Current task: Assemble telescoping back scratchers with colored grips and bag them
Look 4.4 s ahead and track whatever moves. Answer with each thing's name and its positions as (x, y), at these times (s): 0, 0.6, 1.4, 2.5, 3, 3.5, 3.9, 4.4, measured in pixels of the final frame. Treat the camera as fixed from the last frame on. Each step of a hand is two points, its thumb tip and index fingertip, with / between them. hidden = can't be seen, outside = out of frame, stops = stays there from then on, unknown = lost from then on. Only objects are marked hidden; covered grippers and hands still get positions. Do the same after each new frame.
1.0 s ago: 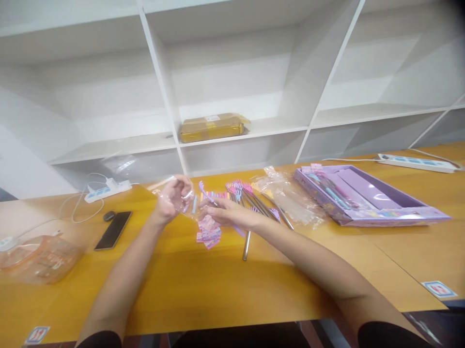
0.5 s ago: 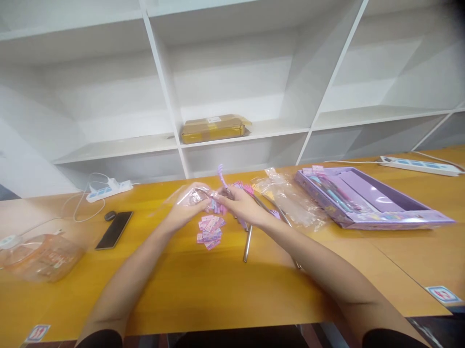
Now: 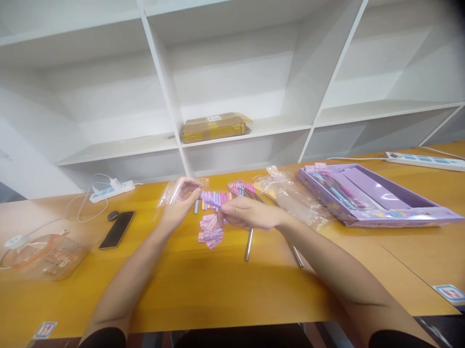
assembled purple back scratcher: (222, 207) (235, 199) (236, 203) (198, 191) (197, 184) (185, 189) (185, 183) (200, 186)
clear plastic bag: (174, 193) (178, 186) (192, 191) (178, 186) (162, 185) (175, 186) (177, 177) (198, 180)
left hand: (201, 188)/(197, 186) (202, 188)/(201, 186) (216, 198)/(214, 194) (208, 189)/(209, 189) (197, 181)/(200, 182) (220, 199)/(222, 199) (217, 204)/(220, 208) (213, 204)/(214, 204)
right hand: (219, 205)/(227, 224) (225, 193)/(242, 204) (220, 199)/(218, 202) (220, 195)/(229, 207) (230, 189)/(226, 187) (219, 205)/(224, 202) (218, 215)/(217, 200) (220, 217)/(213, 219)

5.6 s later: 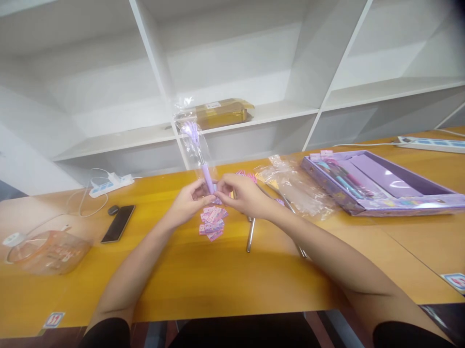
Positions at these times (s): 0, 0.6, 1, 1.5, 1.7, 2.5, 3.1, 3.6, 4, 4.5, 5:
assembled purple back scratcher: (203, 163) (201, 166) (197, 172) (198, 173) (198, 185) (204, 228) (204, 230) (201, 233) (201, 231) (203, 228) (203, 228)
clear plastic bag: (198, 153) (194, 154) (189, 157) (191, 156) (192, 171) (202, 216) stops
left hand: (216, 198)/(218, 183) (213, 199)/(218, 192) (212, 207)/(216, 200) (207, 206)/(217, 200) (193, 190)/(199, 184) (197, 189)/(195, 179) (197, 185)/(193, 195) (198, 185)/(192, 207) (202, 196)/(202, 196) (191, 188)/(203, 191) (188, 187)/(202, 183)
right hand: (217, 195)/(223, 196) (210, 197)/(216, 207) (212, 199)/(220, 213) (215, 200)/(218, 215) (212, 215)/(216, 222) (213, 256)/(212, 258) (214, 261)/(211, 262) (209, 215)/(205, 189) (217, 204)/(199, 189) (214, 210)/(208, 209) (216, 214)/(210, 217)

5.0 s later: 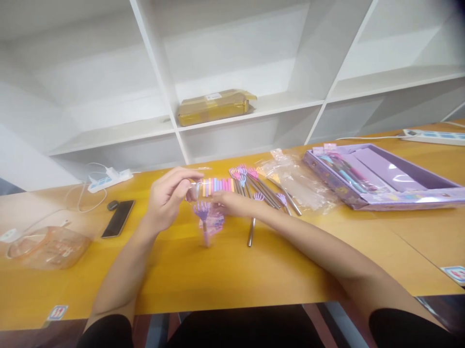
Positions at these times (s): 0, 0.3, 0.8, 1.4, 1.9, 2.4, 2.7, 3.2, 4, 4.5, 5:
assembled purple back scratcher: (204, 223) (188, 227) (189, 235) (198, 235) (203, 234) (205, 229) (204, 225) (216, 216) (217, 214) (220, 213) (221, 214)
clear plastic bag: (203, 212) (187, 214) (189, 224) (197, 224) (204, 223) (205, 220) (205, 215) (214, 209) (215, 208) (218, 208) (219, 209)
pink label card: hidden (226, 174) (211, 187) (205, 200) (206, 208) (208, 196) (207, 189) (212, 185) stops
left hand: (188, 182)/(203, 177) (186, 182)/(206, 175) (175, 192)/(212, 185) (171, 188)/(216, 186) (172, 191)/(215, 185) (211, 210)/(208, 162) (210, 199)/(217, 190) (213, 198)/(215, 182) (215, 193)/(214, 187) (211, 196)/(214, 186) (209, 197)/(214, 186)
right hand: (217, 209)/(211, 212) (233, 175)/(234, 176) (233, 185)/(228, 184) (235, 193)/(215, 198) (227, 207)/(210, 205) (219, 190)/(214, 173) (221, 187)/(214, 190) (217, 195)/(212, 187) (213, 190)/(219, 197) (215, 190)/(216, 198) (219, 190)/(225, 201)

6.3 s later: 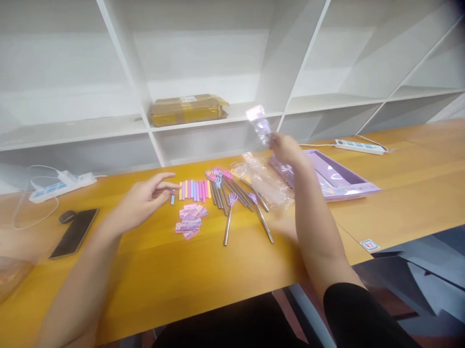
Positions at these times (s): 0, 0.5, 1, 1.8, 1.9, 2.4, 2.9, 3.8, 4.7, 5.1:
assembled purple back scratcher: (275, 146) (296, 170) (300, 173) (300, 173) (300, 173) (300, 173) hidden hidden hidden hidden
clear plastic bag: (268, 136) (293, 169) (299, 171) (299, 171) (299, 171) (299, 171) hidden hidden hidden hidden
pink label card: (255, 113) (279, 153) (285, 153) stops
purple grip sleeve: hidden hidden (165, 195) (147, 183) (147, 179) (158, 176) (157, 189) (155, 192) (152, 188) (152, 186)
telescoping metal rod with purple claw: (229, 219) (229, 219) (229, 219) (233, 208) (237, 202) (232, 178) (234, 152) (225, 154) (217, 156) (217, 154)
left hand: (171, 192)/(176, 177) (174, 196)/(181, 184) (166, 191)/(161, 187) (145, 183)/(145, 191) (145, 178)/(146, 187) (157, 179)/(159, 181) (151, 190)/(157, 192) (149, 189)/(154, 194) (140, 177)/(145, 190) (142, 173)/(145, 188)
right hand: (271, 144)/(267, 140) (291, 168)/(296, 165) (236, 190)/(240, 188) (240, 183)/(235, 183) (240, 179)/(235, 180) (243, 152)/(241, 155) (261, 124)/(255, 132) (254, 131)/(249, 139) (248, 132)/(244, 139) (248, 133)/(242, 138)

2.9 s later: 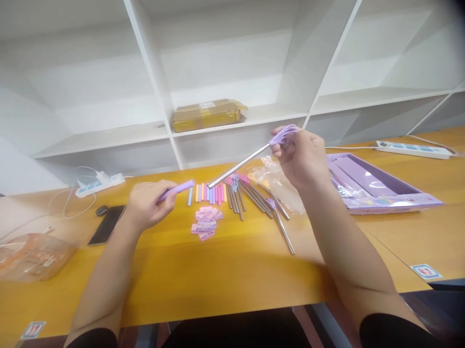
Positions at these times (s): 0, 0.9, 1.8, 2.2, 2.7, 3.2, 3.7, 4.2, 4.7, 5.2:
purple grip sleeve: (177, 189) (175, 192) (173, 188) (172, 186) (162, 178) (159, 183) (160, 188) (163, 190) (168, 191) (173, 194)
telescoping metal rod with purple claw: (251, 158) (241, 160) (235, 161) (234, 159) (230, 155) (221, 167) (219, 171) (219, 173) (218, 178) (217, 182)
left hand: (172, 190)/(177, 192) (170, 189)/(174, 194) (163, 178)/(167, 189) (165, 174)/(167, 188) (151, 170)/(157, 179) (148, 176)/(154, 183) (150, 180)/(155, 188) (153, 181)/(158, 188) (160, 182)/(163, 191) (165, 185)/(168, 193)
right hand: (282, 127)/(275, 135) (274, 134)/(268, 142) (267, 136)/(262, 143) (267, 136)/(260, 141) (262, 140)/(260, 145) (250, 162)/(243, 165) (253, 163)/(245, 165) (250, 166)/(241, 168) (247, 170)/(237, 172) (242, 176)/(232, 178)

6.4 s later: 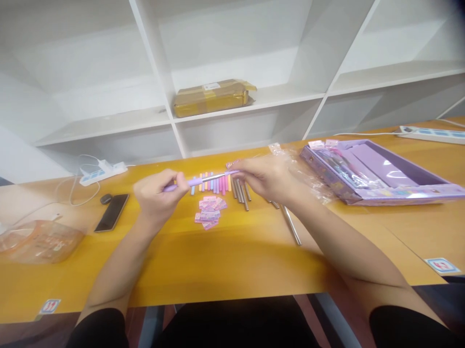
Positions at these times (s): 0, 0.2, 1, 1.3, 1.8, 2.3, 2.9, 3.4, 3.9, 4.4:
purple grip sleeve: (182, 185) (184, 185) (183, 186) (180, 186) (168, 199) (160, 191) (76, 168) (92, 166) stops
telescoping metal rod with purple claw: (217, 176) (216, 177) (215, 180) (215, 179) (202, 191) (196, 187) (207, 143) (215, 138) (210, 138) (211, 140)
left hand: (178, 176)/(179, 188) (179, 176)/(180, 191) (177, 174)/(176, 189) (182, 185)/(181, 183) (199, 195)/(197, 198) (179, 185)/(183, 196) (107, 156)/(100, 171) (120, 165)/(114, 172) stops
right hand: (234, 174)/(226, 174) (233, 175)/(226, 175) (233, 180)/(227, 179) (241, 180)/(230, 178) (231, 187)/(220, 190) (228, 181)/(217, 183) (316, 113)/(312, 118) (316, 119)/(309, 116) (310, 122)/(299, 122) (312, 123)/(300, 123)

